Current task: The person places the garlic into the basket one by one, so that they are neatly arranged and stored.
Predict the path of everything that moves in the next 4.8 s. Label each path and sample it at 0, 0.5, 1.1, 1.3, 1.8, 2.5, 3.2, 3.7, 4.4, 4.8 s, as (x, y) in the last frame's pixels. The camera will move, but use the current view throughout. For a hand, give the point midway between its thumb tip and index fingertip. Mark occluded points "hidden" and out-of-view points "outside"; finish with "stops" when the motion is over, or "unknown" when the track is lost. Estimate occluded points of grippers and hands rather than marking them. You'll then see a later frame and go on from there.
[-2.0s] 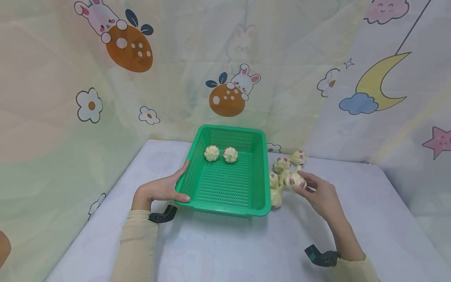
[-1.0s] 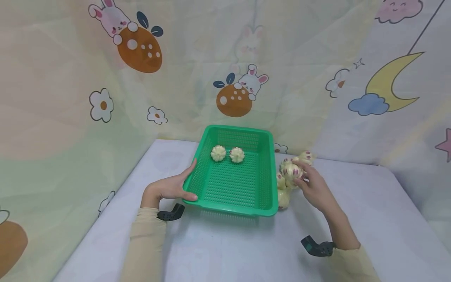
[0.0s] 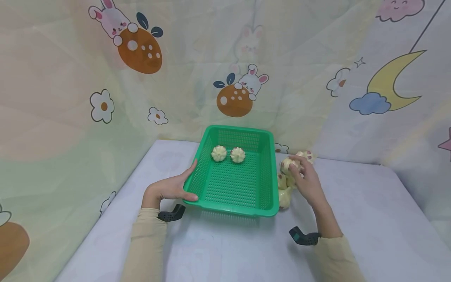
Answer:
white garlic bulb: (290, 165) (288, 157) (273, 151) (267, 147) (252, 143) (230, 157) (221, 165) (219, 164) (215, 162) (214, 163)
right hand: (292, 160) (293, 153) (276, 150) (271, 146) (256, 143) (233, 156) (227, 168) (223, 165) (219, 162) (218, 161)

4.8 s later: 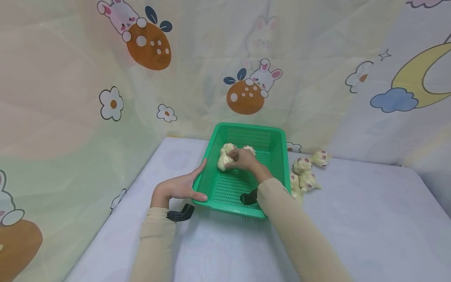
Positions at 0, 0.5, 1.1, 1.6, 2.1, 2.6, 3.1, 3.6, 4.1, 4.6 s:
right hand: (228, 160) (251, 138) (256, 147) (251, 150) (247, 152) (246, 150) stops

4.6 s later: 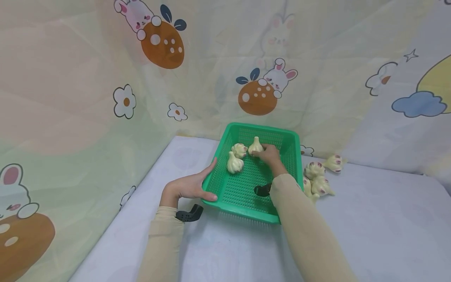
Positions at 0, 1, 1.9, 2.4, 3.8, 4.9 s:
white garlic bulb: (240, 150) (240, 150) (237, 150) (238, 150) (240, 141) (241, 147)

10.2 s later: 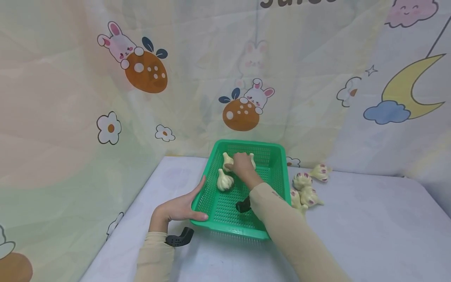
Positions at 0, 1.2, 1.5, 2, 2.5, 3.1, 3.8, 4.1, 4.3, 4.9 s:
white garlic bulb: (252, 163) (256, 175) (251, 171) (245, 171) (244, 167) (245, 161) (244, 164) stops
right hand: (231, 167) (255, 171) (252, 171) (245, 171) (243, 160) (247, 160) stops

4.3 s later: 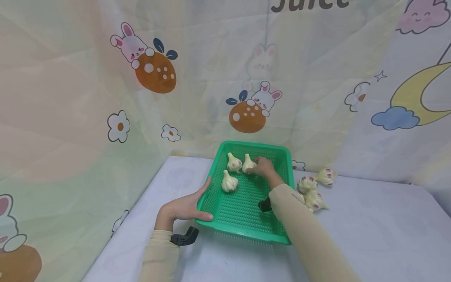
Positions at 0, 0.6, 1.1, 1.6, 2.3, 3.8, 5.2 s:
white garlic bulb: hidden hidden (304, 222) (304, 222) (304, 222) (305, 219) (320, 204)
right hand: (253, 167) (252, 165) (262, 150) (306, 162) (320, 205) (310, 220) (325, 208)

